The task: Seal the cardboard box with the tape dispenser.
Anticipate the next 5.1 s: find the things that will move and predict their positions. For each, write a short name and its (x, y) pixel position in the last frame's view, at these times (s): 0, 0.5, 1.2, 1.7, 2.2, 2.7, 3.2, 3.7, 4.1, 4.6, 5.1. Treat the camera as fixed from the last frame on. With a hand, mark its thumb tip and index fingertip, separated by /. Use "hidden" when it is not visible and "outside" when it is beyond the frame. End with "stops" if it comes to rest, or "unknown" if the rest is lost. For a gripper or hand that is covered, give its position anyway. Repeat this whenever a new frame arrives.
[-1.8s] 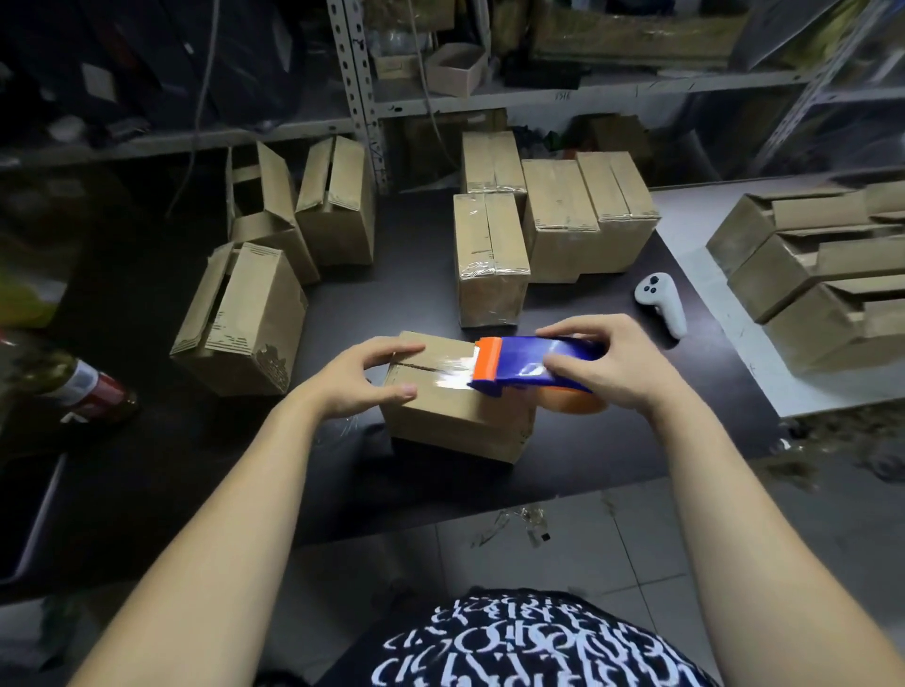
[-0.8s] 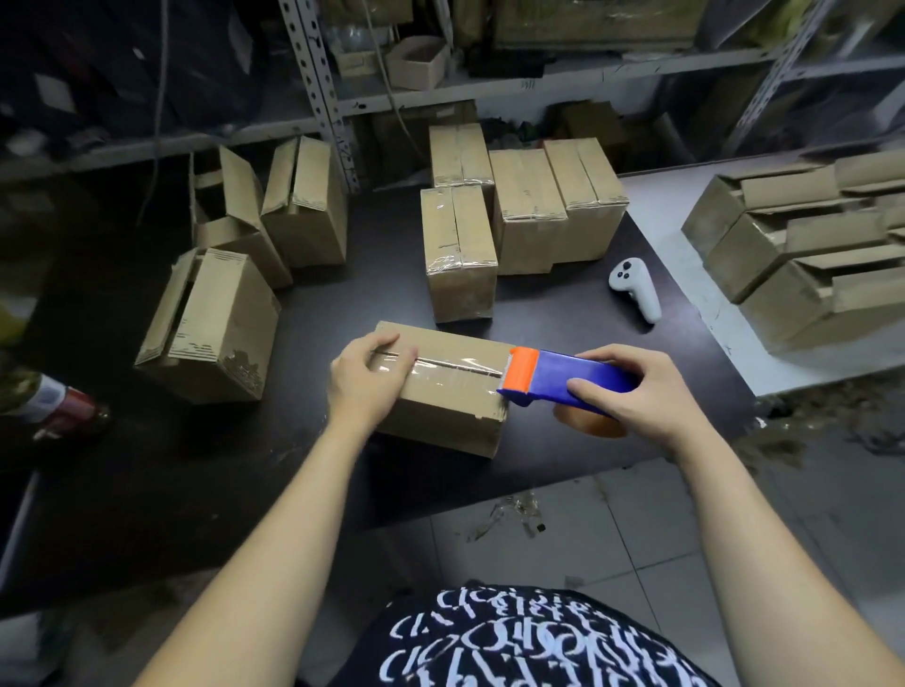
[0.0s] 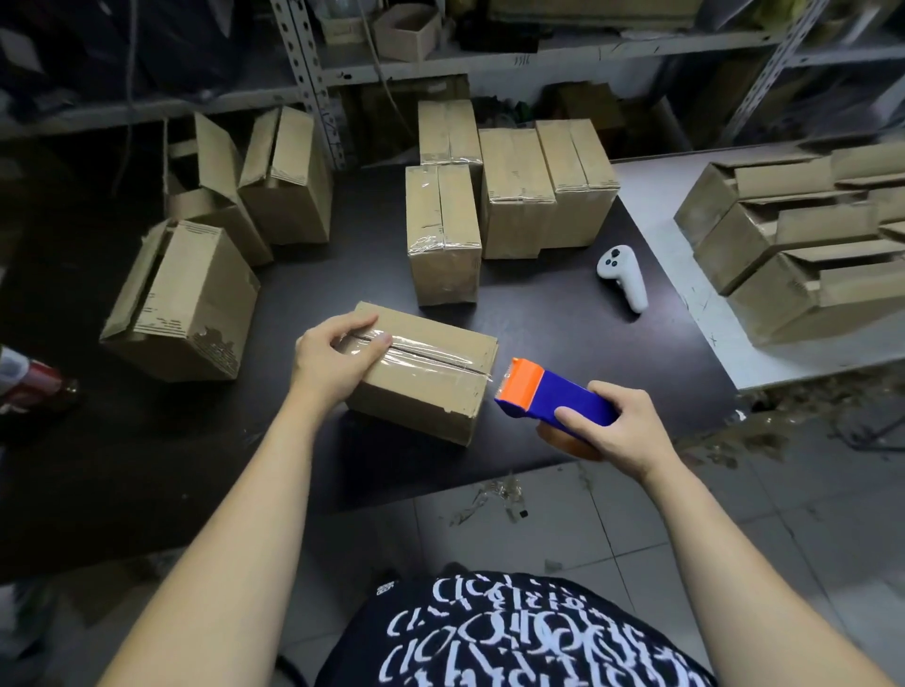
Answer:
small cardboard box: (420, 374) (421, 372) (410, 366) (398, 375) (380, 386) (367, 393) (369, 397) (375, 397) (360, 414) stops
blue and orange tape dispenser: (552, 401) (531, 409) (539, 369) (506, 374) (513, 393) (513, 393) (506, 380) (512, 398) (463, 367) (420, 383) (443, 383)
left hand: (388, 336)/(375, 316) (391, 330)/(380, 313) (374, 332)/(355, 319) (347, 356)/(337, 341) (374, 386)/(343, 393) (372, 387)/(368, 343) (361, 342)/(363, 317) (363, 339)/(362, 310) (393, 317)/(409, 285) (390, 322)/(399, 333) (362, 270)/(372, 285)
right hand: (555, 420)/(596, 428) (528, 425)/(567, 431) (553, 366)/(577, 396) (502, 394)/(524, 401) (395, 390)/(434, 361) (384, 400)/(412, 352) (476, 401)/(498, 387) (502, 416)/(531, 414) (454, 398)/(483, 393) (409, 412)/(454, 397) (433, 405)/(474, 402)

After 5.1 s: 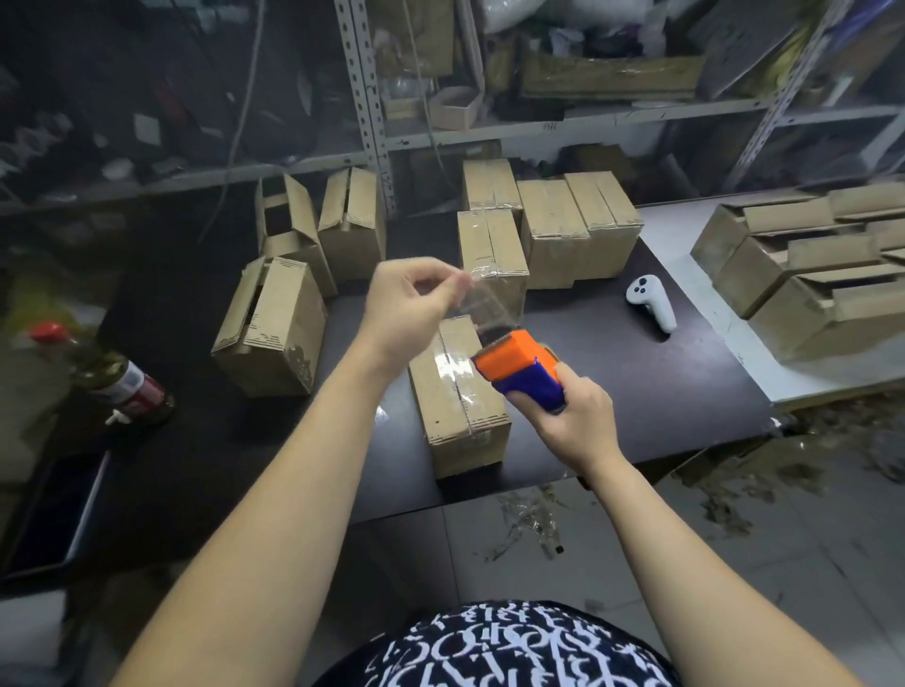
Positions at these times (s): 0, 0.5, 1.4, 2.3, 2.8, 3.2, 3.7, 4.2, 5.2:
blue and orange tape dispenser: (523, 371) (542, 386) (537, 380) (568, 361) (534, 381) stops
left hand: (466, 276)/(472, 288) (446, 268)/(450, 279) (464, 270)/(466, 268) (488, 319)/(482, 320) (457, 355)/(456, 356) (406, 364)/(410, 373) (421, 418)/(426, 423) (419, 427)/(426, 435) (422, 452)/(430, 441)
right hand: (513, 392)/(543, 394) (528, 406)/(555, 412) (524, 397)/(535, 394) (556, 365)/(572, 394) (498, 356)/(462, 349) (488, 409)/(493, 417) (516, 404)/(521, 420) (509, 403)/(513, 414) (512, 416)/(520, 409)

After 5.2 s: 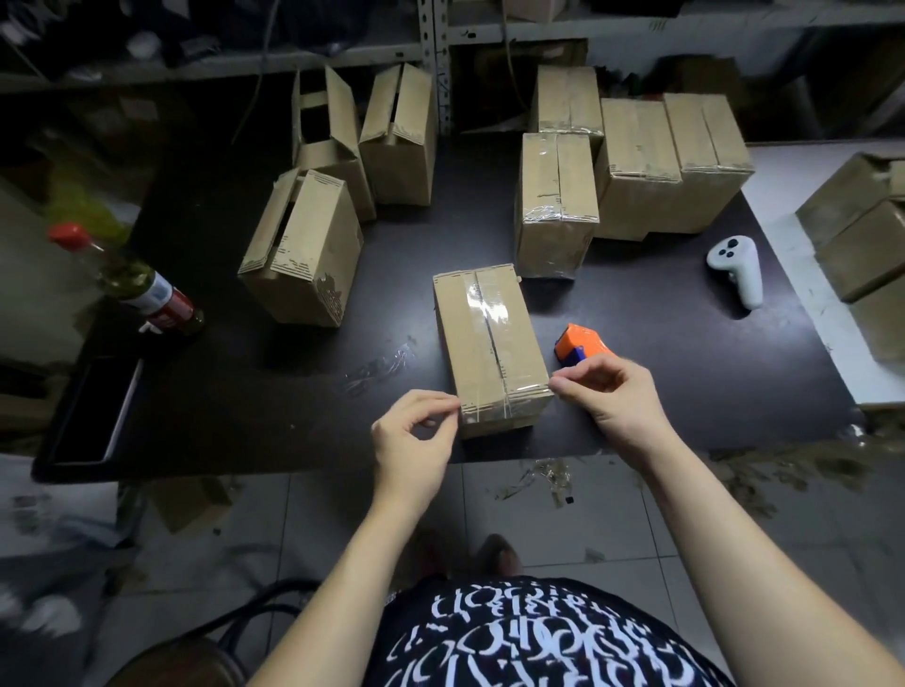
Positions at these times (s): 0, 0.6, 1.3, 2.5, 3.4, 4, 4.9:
small cardboard box: (491, 348) (491, 348) (487, 348) (487, 347) (480, 352) (489, 345) (537, 356)
blue and orange tape dispenser: (583, 348) (583, 348) (583, 348) (583, 348) (583, 348) (587, 364) (638, 346)
left hand: (451, 414)/(461, 406) (451, 415)/(460, 396) (451, 408)/(457, 405) (477, 426)/(478, 410) (402, 348)/(385, 333) (422, 368)/(421, 336) (567, 273)/(570, 266)
right hand: (556, 390)/(565, 383) (546, 407)/(545, 389) (531, 408)/(530, 397) (555, 387)/(562, 368) (526, 370)/(552, 342) (590, 382)/(605, 373) (600, 363)/(643, 388)

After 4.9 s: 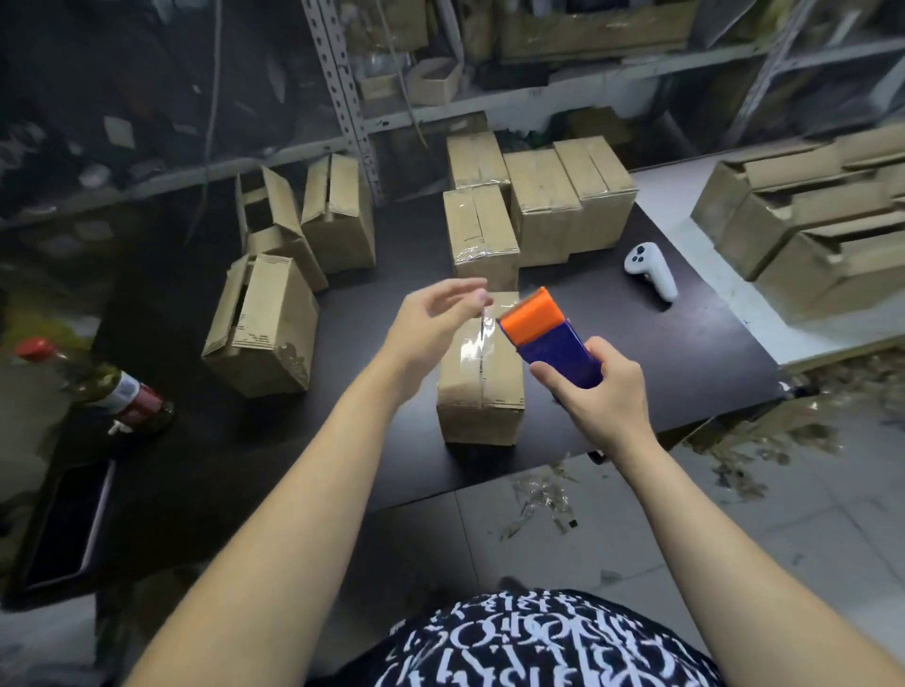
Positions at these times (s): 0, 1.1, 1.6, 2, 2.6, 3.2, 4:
blue and orange tape dispenser: (552, 340) (559, 381) (557, 375) (571, 369) (553, 378) stops
left hand: (484, 294)/(488, 289) (440, 229)/(448, 233) (491, 256)/(494, 256) (519, 275)/(519, 276) (485, 309)/(475, 323) (471, 299)/(467, 307) (420, 336)/(418, 344)
right hand: (532, 364)/(574, 378) (547, 403)/(564, 404) (548, 387)/(557, 406) (569, 344)/(574, 376) (549, 391)/(563, 386) (490, 383)/(483, 372) (529, 391)/(527, 392)

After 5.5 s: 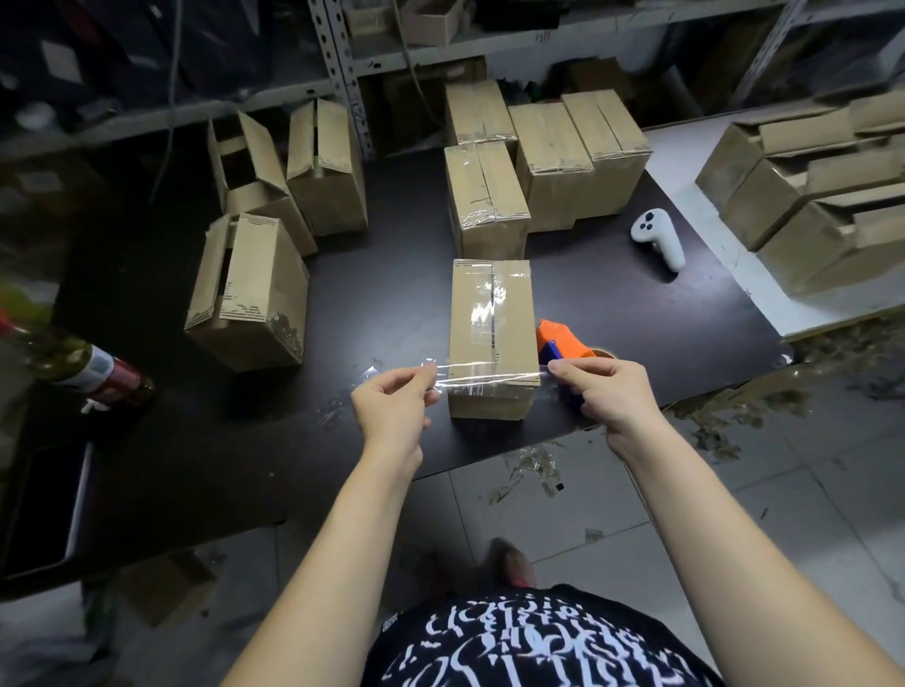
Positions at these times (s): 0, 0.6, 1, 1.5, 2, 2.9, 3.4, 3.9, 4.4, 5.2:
small cardboard box: (493, 336) (493, 336) (493, 336) (496, 335) (497, 337) (490, 339) (488, 336) (491, 336) (473, 324) (421, 216)
left hand: (431, 367)/(432, 375) (442, 375)/(448, 403) (430, 373)/(436, 369) (452, 389)/(464, 377) (452, 382)/(462, 376) (459, 398)/(454, 398) (489, 386)/(451, 393) (454, 406)/(448, 394) (452, 371)/(447, 359) (398, 237)/(391, 235)
right hand: (548, 363)/(554, 362) (539, 373)/(551, 391) (546, 378)/(555, 389) (545, 398)/(537, 381) (544, 387)/(539, 379) (534, 395)/(533, 382) (510, 391)/(535, 398) (538, 401)/(538, 391) (508, 356)/(517, 342) (443, 227)/(455, 235)

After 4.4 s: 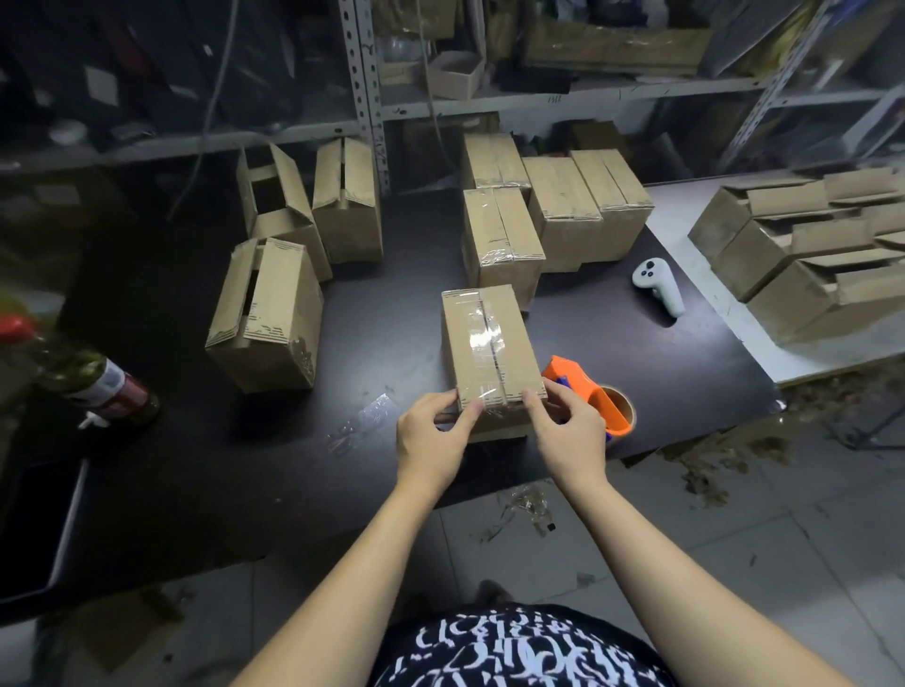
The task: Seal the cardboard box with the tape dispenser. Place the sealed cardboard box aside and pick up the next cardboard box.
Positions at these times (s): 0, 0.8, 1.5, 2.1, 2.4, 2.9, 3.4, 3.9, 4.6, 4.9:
small cardboard box: (491, 357) (440, 251) (439, 239) stops
small cardboard box: (348, 200) (348, 200) (348, 200) (353, 198) (368, 179) (371, 136) (427, 283) (449, 393) (464, 397) (468, 400)
left hand: (475, 401)/(468, 389) (422, 270)/(413, 267) (364, 186)/(353, 173) (336, 183)/(333, 178) (354, 178)/(334, 160) (376, 162)/(353, 140) (401, 246)/(394, 267) (425, 382)/(388, 353) (420, 376)/(392, 397) (429, 387)/(422, 362)
right hand: (529, 389)/(536, 376) (465, 263)/(474, 271) (406, 174)/(406, 164) (351, 191)/(370, 190) (356, 172)/(384, 176) (379, 151)/(409, 137) (492, 291)/(500, 263) (524, 379)/(525, 355) stops

